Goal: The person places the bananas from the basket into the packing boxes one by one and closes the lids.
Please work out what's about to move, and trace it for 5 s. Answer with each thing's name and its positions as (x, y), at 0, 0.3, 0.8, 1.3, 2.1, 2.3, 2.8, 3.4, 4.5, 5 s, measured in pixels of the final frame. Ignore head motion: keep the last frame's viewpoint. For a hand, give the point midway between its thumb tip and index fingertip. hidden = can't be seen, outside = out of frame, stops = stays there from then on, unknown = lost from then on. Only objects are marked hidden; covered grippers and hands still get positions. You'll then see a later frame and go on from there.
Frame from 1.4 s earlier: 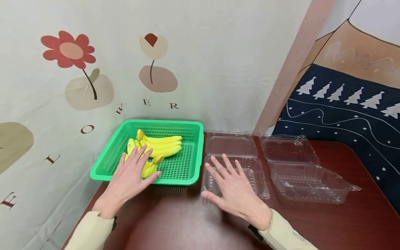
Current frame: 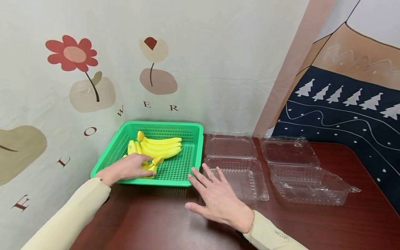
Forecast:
yellow banana bunch: (141, 164) (143, 164) (142, 162) (136, 156) (163, 148) (177, 146) (214, 154) (231, 166) (231, 183) (231, 183)
left hand: (149, 169) (147, 171) (140, 168) (136, 164) (164, 159) (179, 159) (218, 169) (243, 183) stops

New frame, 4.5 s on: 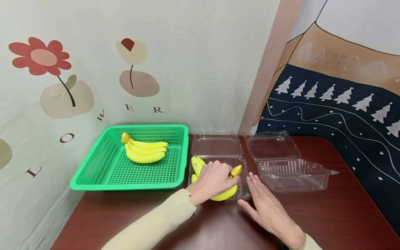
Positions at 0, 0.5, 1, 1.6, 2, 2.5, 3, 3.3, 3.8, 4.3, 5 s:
yellow banana bunch: (216, 183) (217, 182) (220, 183) (224, 186) (227, 189) stops
left hand: (226, 180) (228, 179) (223, 183) (225, 188) (224, 181) (213, 160) (203, 156) (199, 155) (197, 154) (196, 154) (196, 150)
right hand: (238, 190) (237, 192) (237, 194) (239, 196) (239, 185) (234, 164) (235, 161) (237, 158) (237, 157) (239, 154) (246, 151)

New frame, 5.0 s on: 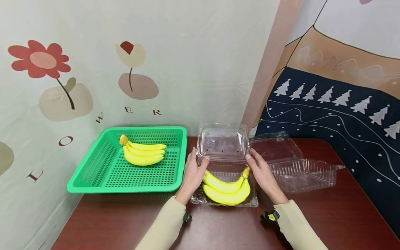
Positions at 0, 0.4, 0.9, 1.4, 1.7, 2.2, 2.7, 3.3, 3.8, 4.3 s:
clear plastic clamshell box: (224, 167) (225, 166) (226, 167) (225, 169) (225, 172) (226, 179) (226, 185) stops
left hand: (195, 152) (194, 148) (196, 146) (193, 145) (191, 146) (188, 152) (188, 167) (189, 181) (191, 188) (191, 192)
right hand: (245, 152) (248, 150) (248, 148) (248, 149) (251, 150) (257, 156) (259, 166) (252, 182) (249, 189) (250, 190)

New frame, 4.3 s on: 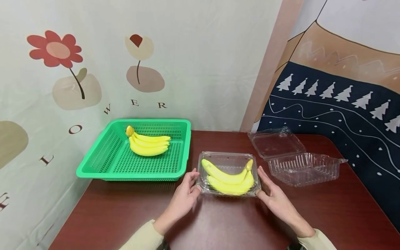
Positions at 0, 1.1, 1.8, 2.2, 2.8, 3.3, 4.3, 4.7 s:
yellow banana bunch: (230, 181) (230, 181) (230, 181) (230, 181) (230, 181) (230, 181) (228, 178) (225, 167)
clear plastic clamshell box: (229, 174) (227, 175) (227, 175) (227, 175) (227, 175) (227, 173) (226, 172) (224, 161)
left hand: (194, 182) (193, 180) (193, 180) (193, 179) (192, 181) (193, 179) (214, 185) (210, 174)
right hand: (251, 181) (251, 181) (250, 182) (251, 181) (250, 180) (250, 179) (244, 177) (240, 166)

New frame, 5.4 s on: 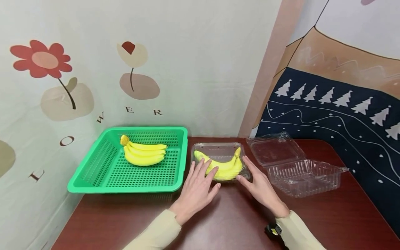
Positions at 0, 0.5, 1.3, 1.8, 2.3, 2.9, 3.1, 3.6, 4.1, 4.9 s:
clear plastic clamshell box: (294, 165) (294, 165) (294, 165) (293, 166) (283, 171) (278, 172) (279, 171) (277, 168) stops
left hand: (213, 176) (226, 177) (276, 184) (290, 195) (271, 206) (261, 210) (263, 211) (260, 208) (232, 195) (171, 167)
right hand: (235, 168) (256, 173) (330, 150) (333, 164) (318, 182) (309, 184) (310, 183) (314, 171) (304, 163) (243, 163)

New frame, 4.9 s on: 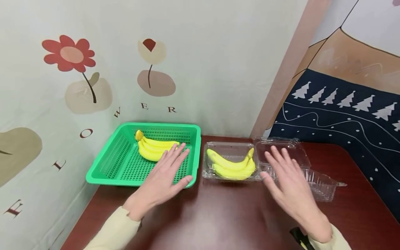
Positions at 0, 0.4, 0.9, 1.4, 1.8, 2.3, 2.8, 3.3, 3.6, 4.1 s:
left hand: (185, 165) (163, 159) (156, 154) (159, 157) (159, 155) (157, 156) (156, 155) (154, 157) (153, 160) (152, 155)
right hand: (258, 164) (220, 171) (188, 182) (182, 187) stops

